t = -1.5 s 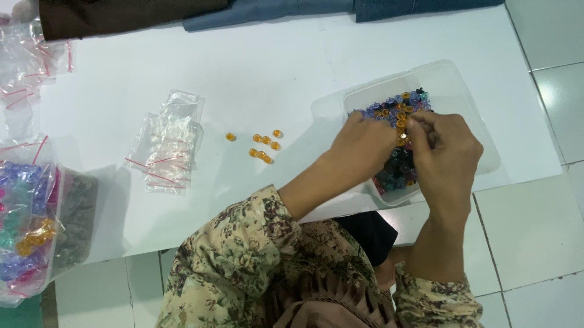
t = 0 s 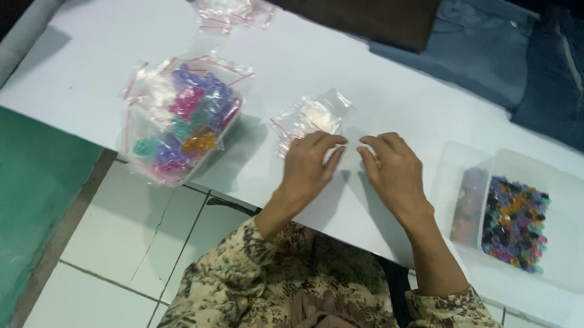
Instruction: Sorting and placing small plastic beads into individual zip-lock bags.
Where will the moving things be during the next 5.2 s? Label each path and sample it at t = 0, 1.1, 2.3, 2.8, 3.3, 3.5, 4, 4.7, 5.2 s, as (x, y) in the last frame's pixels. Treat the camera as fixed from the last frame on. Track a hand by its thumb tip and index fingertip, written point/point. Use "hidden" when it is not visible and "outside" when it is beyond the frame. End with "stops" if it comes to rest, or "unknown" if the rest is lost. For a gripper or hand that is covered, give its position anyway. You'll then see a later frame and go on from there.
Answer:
small clear zip-lock bag: hidden (280, 136) (403, 124) (402, 129) (380, 89) (387, 98) (389, 126) (387, 104) (392, 131)
orange bead: hidden hidden hidden hidden hidden (369, 148) (411, 125) hidden hidden
left hand: (342, 149)/(346, 141) (266, 156)/(265, 152) (397, 125)/(393, 119) (405, 151)/(415, 113) (390, 107)/(389, 71) (395, 116)/(395, 81) (396, 141)/(400, 109) (396, 120)/(397, 86) (402, 145)/(405, 114)
right hand: (361, 146)/(364, 139) (288, 126)/(288, 126) (399, 132)/(406, 121) (405, 133)/(396, 133) (389, 141)/(387, 132) (372, 157)/(373, 149) (406, 126)/(411, 117) (369, 153)/(367, 148) (409, 125)/(408, 118)

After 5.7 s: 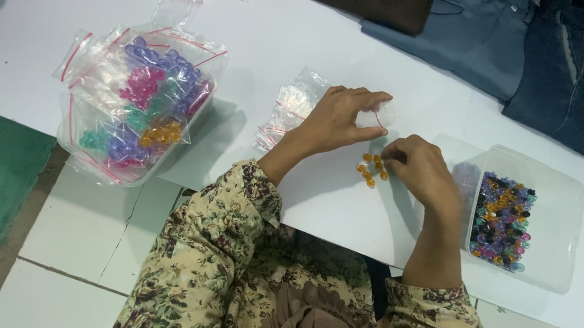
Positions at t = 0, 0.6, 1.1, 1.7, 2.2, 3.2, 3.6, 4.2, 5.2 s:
small clear zip-lock bag: (377, 117) (379, 133) (374, 89) (379, 128) (380, 129) (374, 118) (379, 133) (375, 96) (379, 120)
orange bead: (388, 163) (395, 129) hidden hidden hidden hidden hidden hidden hidden
orange bead pair: (371, 159) (371, 159) (370, 155) (403, 127) hidden hidden hidden hidden hidden
orange bead pair: (381, 170) (381, 170) (381, 170) (381, 170) (381, 170) (398, 140) (387, 138) hidden hidden
left hand: (383, 134)/(388, 97) (384, 148)/(390, 114) (384, 106)/(385, 65) (385, 140)/(392, 110) (387, 143)/(392, 110) (380, 131)/(386, 97) (387, 149)/(394, 116) (387, 112)/(393, 74) (389, 136)/(398, 103)
right hand: (388, 163)/(383, 155) (395, 127)/(394, 120) (370, 160)/(370, 152) (400, 130)/(403, 118) (397, 127)/(400, 115) (396, 147)/(395, 136) (397, 133)/(399, 121) (373, 161)/(378, 152) (409, 128)/(410, 124)

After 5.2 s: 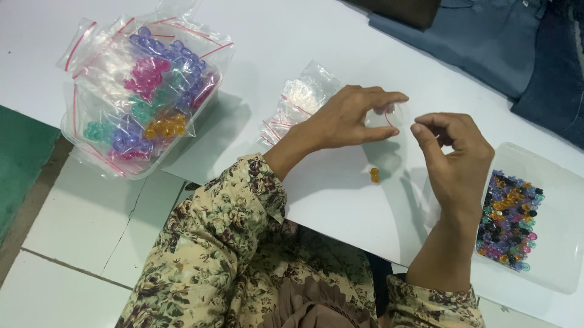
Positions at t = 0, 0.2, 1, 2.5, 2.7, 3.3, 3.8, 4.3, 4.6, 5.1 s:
small clear zip-lock bag: (386, 117) (385, 102) (390, 129) (416, 106) (414, 98) (408, 104) (402, 120) (388, 128) stops
left hand: (396, 133)/(407, 99) (393, 121)/(405, 83) (398, 148)/(412, 113) (400, 134)/(405, 120) (397, 124)/(406, 108) (398, 123)/(403, 110) (402, 134)/(406, 125) (404, 115)/(405, 108) (402, 116)/(404, 113) (397, 111)/(401, 109)
right hand: (418, 125)/(418, 121) (378, 171)/(384, 160) (418, 132)/(420, 128) (407, 120)/(418, 119) (395, 124)/(407, 117) (411, 116)/(414, 111) (413, 113)/(419, 114) (402, 118)/(408, 114) (412, 114)/(416, 111) (370, 138)/(375, 136)

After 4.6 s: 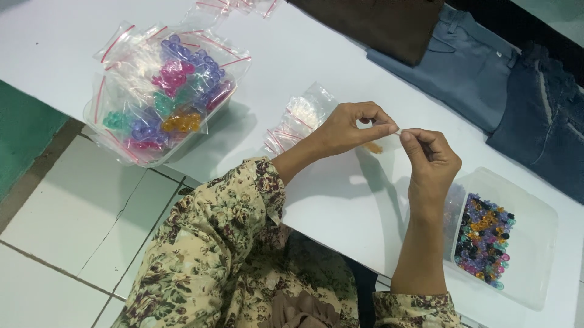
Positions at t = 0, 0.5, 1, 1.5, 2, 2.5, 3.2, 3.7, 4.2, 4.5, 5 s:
small clear zip-lock bag: (381, 141) (380, 143) (385, 142) (383, 138) (372, 126) (346, 115) (189, 53) stops
left hand: (394, 131)/(395, 129) (390, 127)/(393, 125) (394, 133)/(396, 131) (390, 120)/(391, 122) (381, 108)/(382, 109) (333, 100)/(332, 98) (106, 62)/(71, 43) (273, 88)/(260, 56) (473, 227)/(490, 227) (466, 220)/(469, 201) (486, 221)/(485, 224)
right hand: (402, 131)/(406, 129) (364, 151)/(369, 149) (358, 141)/(361, 138) (368, 137)/(370, 140) (359, 147)/(362, 149) (344, 140)/(346, 122) (174, 46)/(184, 21) (369, 142)/(367, 122) (527, 243)/(525, 223) (503, 246)/(502, 215) (533, 267)/(523, 241)

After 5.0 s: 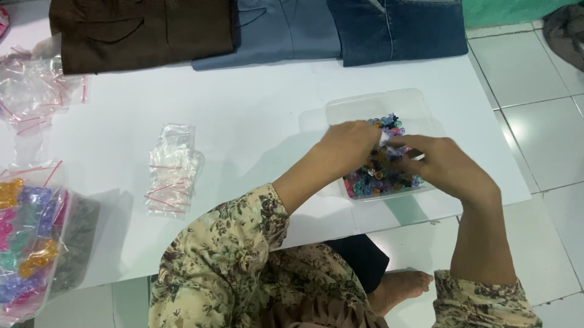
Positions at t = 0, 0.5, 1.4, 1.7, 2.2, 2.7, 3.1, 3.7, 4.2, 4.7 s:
orange bead: hidden hidden (340, 142) (268, 154) (263, 156) (259, 158) stops
orange bead: hidden hidden (355, 140) (282, 153) (273, 144) (266, 136) stops
orange bead: hidden hidden hidden hidden hidden hidden hidden (273, 151) (267, 151) (261, 151)
left hand: (358, 147)/(359, 149) (367, 143)/(367, 149) (332, 135)/(332, 134) (260, 157)/(259, 151) (285, 149)/(285, 143) (362, 148)/(368, 154) (355, 135)/(360, 147) (252, 146)/(251, 141) (301, 137)/(304, 133) (373, 133)/(374, 141)
right hand: (403, 163)/(390, 144) (391, 154)/(381, 151) (357, 149)/(349, 138) (271, 160)/(267, 151) (305, 150)/(300, 142) (393, 163)/(392, 171) (378, 150)/(375, 143) (272, 156)/(272, 149) (330, 142)/(330, 137) (396, 147)/(393, 150)

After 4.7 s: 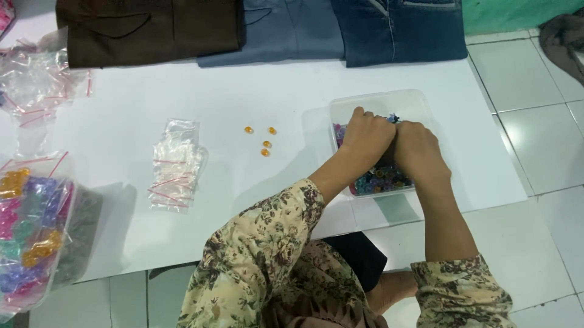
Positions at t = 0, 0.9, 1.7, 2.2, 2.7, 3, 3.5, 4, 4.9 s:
orange bead: hidden (368, 132) (305, 142) (270, 147) stops
orange bead: hidden (330, 124) (278, 140) (251, 149) stops
orange bead: hidden hidden hidden hidden hidden (308, 143) (279, 139) (254, 136) (254, 136)
orange bead: hidden hidden hidden hidden hidden (335, 139) (269, 135) stops
left hand: (376, 130)/(377, 138) (328, 128)/(328, 122) (257, 139)/(260, 134) (378, 162)/(380, 164) (374, 162)/(374, 154) (306, 150)/(304, 140) (252, 140)/(249, 133) (364, 155)/(376, 158) (377, 157)/(382, 165)
right hand: (398, 144)/(395, 148) (364, 135)/(365, 131) (284, 154)/(281, 144) (395, 155)/(392, 151) (388, 146)/(386, 144) (326, 142)/(332, 136) (268, 145)/(271, 138) (396, 161)/(390, 154) (416, 166)/(412, 169)

